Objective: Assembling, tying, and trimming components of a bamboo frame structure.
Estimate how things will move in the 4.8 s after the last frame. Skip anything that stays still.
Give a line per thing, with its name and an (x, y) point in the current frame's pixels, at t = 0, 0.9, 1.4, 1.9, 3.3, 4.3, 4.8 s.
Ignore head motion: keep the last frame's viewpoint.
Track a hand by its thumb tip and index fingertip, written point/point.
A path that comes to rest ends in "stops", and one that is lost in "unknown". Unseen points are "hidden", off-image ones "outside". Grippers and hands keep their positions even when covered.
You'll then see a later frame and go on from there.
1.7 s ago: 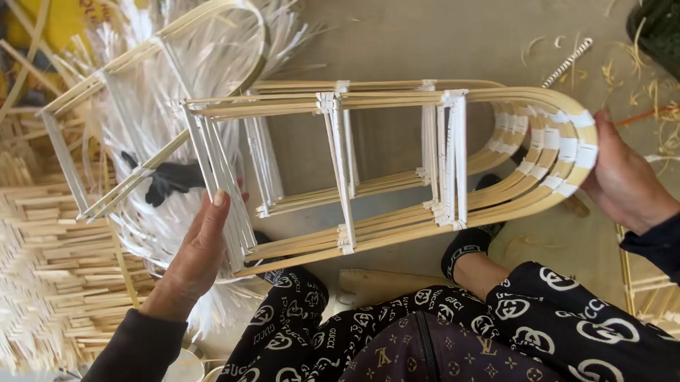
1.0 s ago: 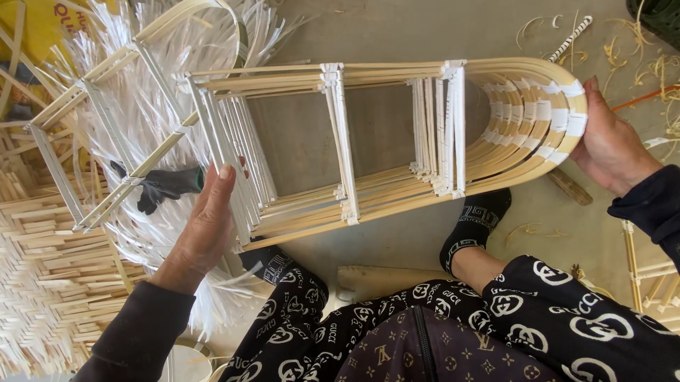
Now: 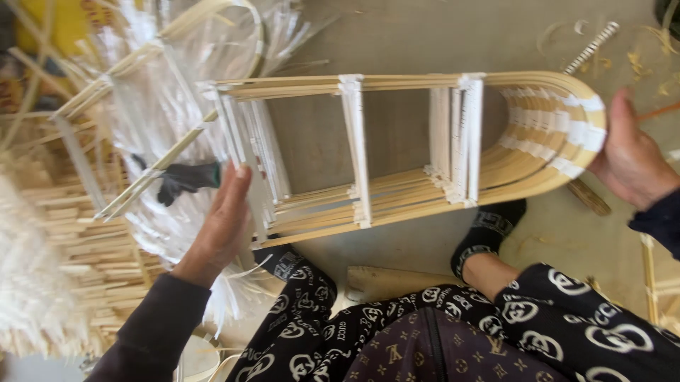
stack of U-shaped bamboo frames: (409, 151) (414, 128) (452, 136) stops
single U-shaped bamboo frame: (161, 101) (115, 63) outside hidden outside (471, 90) (524, 146)
knife with wooden handle: (579, 191) (579, 191) (579, 191) (579, 191) hidden (530, 254) (523, 270)
left hand: (240, 170)/(246, 146) (160, 94)/(186, 94) (63, 72)/(71, 52) (584, 131)/(678, 62) (443, 179)/(452, 136) (362, 218)/(377, 194) (367, 231)/(385, 212)
right hand: (625, 94)/(560, 106) (559, 126)/(549, 124) (606, 82)/(581, 93) outside unknown

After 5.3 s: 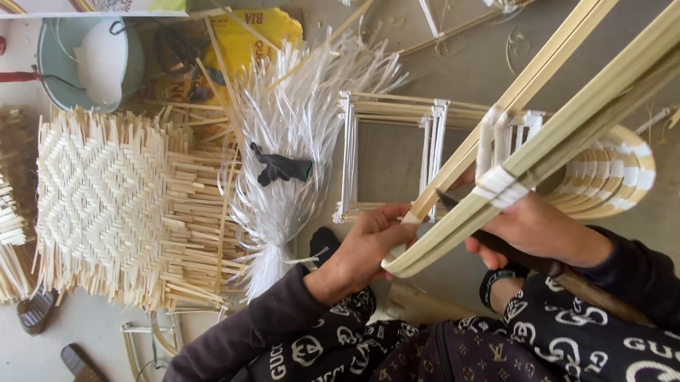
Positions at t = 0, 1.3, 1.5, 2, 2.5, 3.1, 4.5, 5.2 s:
single U-shaped bamboo frame: (542, 111) (580, 157) (549, 120) (574, 136) (568, 108) (601, 156) (502, 64) (515, 79)
knife with wooden handle: (547, 267) (551, 283) (587, 261) (549, 281) (587, 255) (560, 280) (570, 275) (533, 229)
left hand: (414, 226)/(427, 219) (422, 230)/(441, 224) (411, 241)/(431, 233) (416, 233)/(436, 224) (418, 223)/(434, 220) (428, 227)/(442, 225) (433, 213)/(451, 210) (410, 216)/(431, 219)
right hand: (468, 213)/(450, 201) (483, 218)/(472, 219) (513, 196)/(495, 200) (469, 230)/(463, 239) (513, 185)/(501, 194) (469, 223)/(449, 205) (477, 212)/(442, 176) (476, 226)/(481, 191)

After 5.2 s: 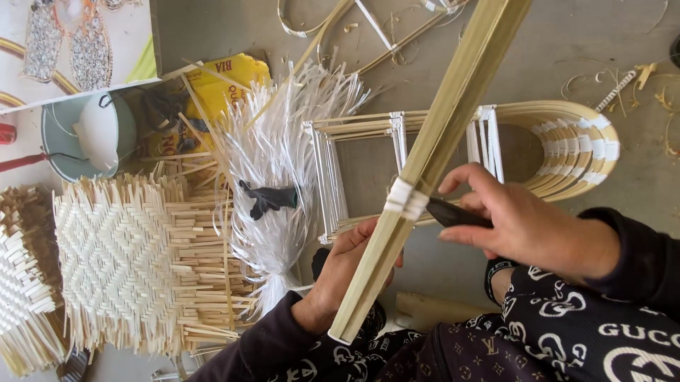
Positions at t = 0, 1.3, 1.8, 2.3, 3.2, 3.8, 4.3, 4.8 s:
single U-shaped bamboo frame: (452, 95) (383, 101) (417, 80) (506, 140) (525, 170) (541, 156) (526, 184) (526, 195)
knife with wooden handle: (499, 228) (513, 215) (533, 254) (535, 271) (539, 267) (543, 273) (538, 238) (546, 272)
left hand: (383, 233)/(405, 232) (351, 184)/(383, 197) (377, 174)/(400, 193) (398, 189)/(414, 215) (396, 203)/(408, 231) (399, 193)/(417, 215) (394, 212)/(409, 235) (388, 214)/(401, 240)
right hand: (446, 233)/(447, 199) (444, 149)/(404, 143) (441, 198)/(410, 184) (456, 221)/(452, 230) (461, 222)/(434, 204) (446, 223)/(422, 207) (490, 210)/(464, 196) (468, 213)/(464, 221)

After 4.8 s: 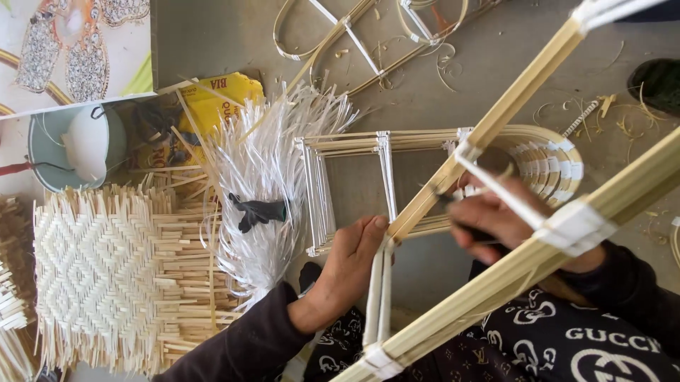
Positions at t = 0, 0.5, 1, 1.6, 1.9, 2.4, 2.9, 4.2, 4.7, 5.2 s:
single U-shaped bamboo frame: (510, 196) (493, 174) (475, 199) (431, 145) (330, 107) (234, 92) (342, 102) (326, 129) (368, 108) (408, 105)
knife with wooden handle: (531, 271) (520, 276) (537, 265) (475, 201) (458, 181) (432, 151) (436, 132) (486, 256) stops
left hand: (381, 216)/(394, 242) (381, 210)/(395, 236) (373, 223)/(386, 249) (362, 225)/(376, 235) (343, 201)/(355, 223) (300, 176)/(318, 190) (332, 216)/(356, 216) (378, 219)/(386, 213) (378, 216)/(384, 220) (381, 224)/(381, 218)
right hand: (457, 216)/(453, 224) (439, 241)/(426, 221) (471, 216)/(455, 186) (439, 207)/(432, 163) (406, 174)/(378, 144) (353, 102)/(345, 62) (379, 62)/(361, 80) (400, 222)/(382, 215) stops

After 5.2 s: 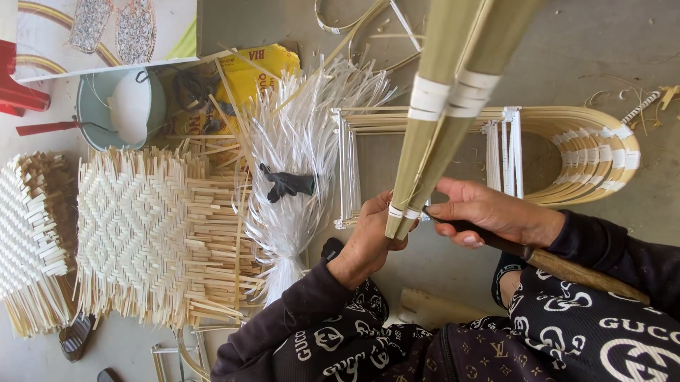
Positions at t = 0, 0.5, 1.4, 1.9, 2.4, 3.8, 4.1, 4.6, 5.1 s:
single U-shaped bamboo frame: (455, 85) (424, 79) (313, 86) (214, 220) (307, 317) (342, 320) (348, 326) (318, 326) (339, 330)
knife with wooden handle: (526, 254) (525, 252) (523, 249) (522, 244) (513, 242) stops
left hand: (413, 211)/(414, 206) (403, 210)/(409, 208) (402, 200)/(412, 203) (392, 200)/(406, 194) (393, 200)/(406, 201) (394, 220)/(405, 196) (392, 211)/(406, 205) (379, 214)/(396, 203) (392, 212)/(407, 203)
right hand: (436, 206)/(412, 198) (435, 206)/(414, 200) (431, 197)/(418, 186) (425, 196)/(403, 173) (420, 198)/(404, 188) (423, 198)/(407, 193) (429, 197)/(410, 200) (420, 205)/(400, 198) (427, 202)/(408, 197)

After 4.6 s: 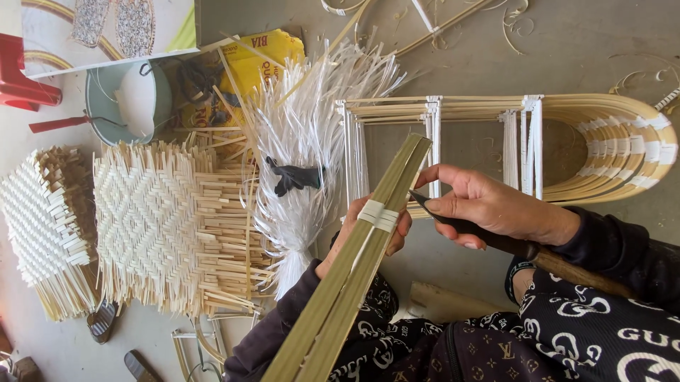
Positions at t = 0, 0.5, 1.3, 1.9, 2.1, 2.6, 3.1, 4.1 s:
single U-shaped bamboo frame: (324, 324) (346, 328) (362, 329) (270, 284) (314, 298) (309, 256) (338, 261) (353, 273)
knife with wooden handle: (531, 251) (535, 248) (534, 248) (558, 229) (593, 218) (547, 251) (545, 254) (532, 250)
left hand: (389, 211)/(408, 199) (402, 208)/(418, 198) (399, 207)/(415, 199) (372, 193)/(400, 204) (361, 208)/(399, 201) (387, 190)/(409, 184) (380, 209)/(402, 186) (377, 208)/(400, 193)
right hand: (432, 202)/(412, 193) (441, 198)/(421, 192) (438, 198)/(417, 200) (478, 147)/(467, 131) (511, 121)/(501, 102) (444, 188)/(412, 176) (440, 193)/(405, 177) (426, 195)/(413, 208)

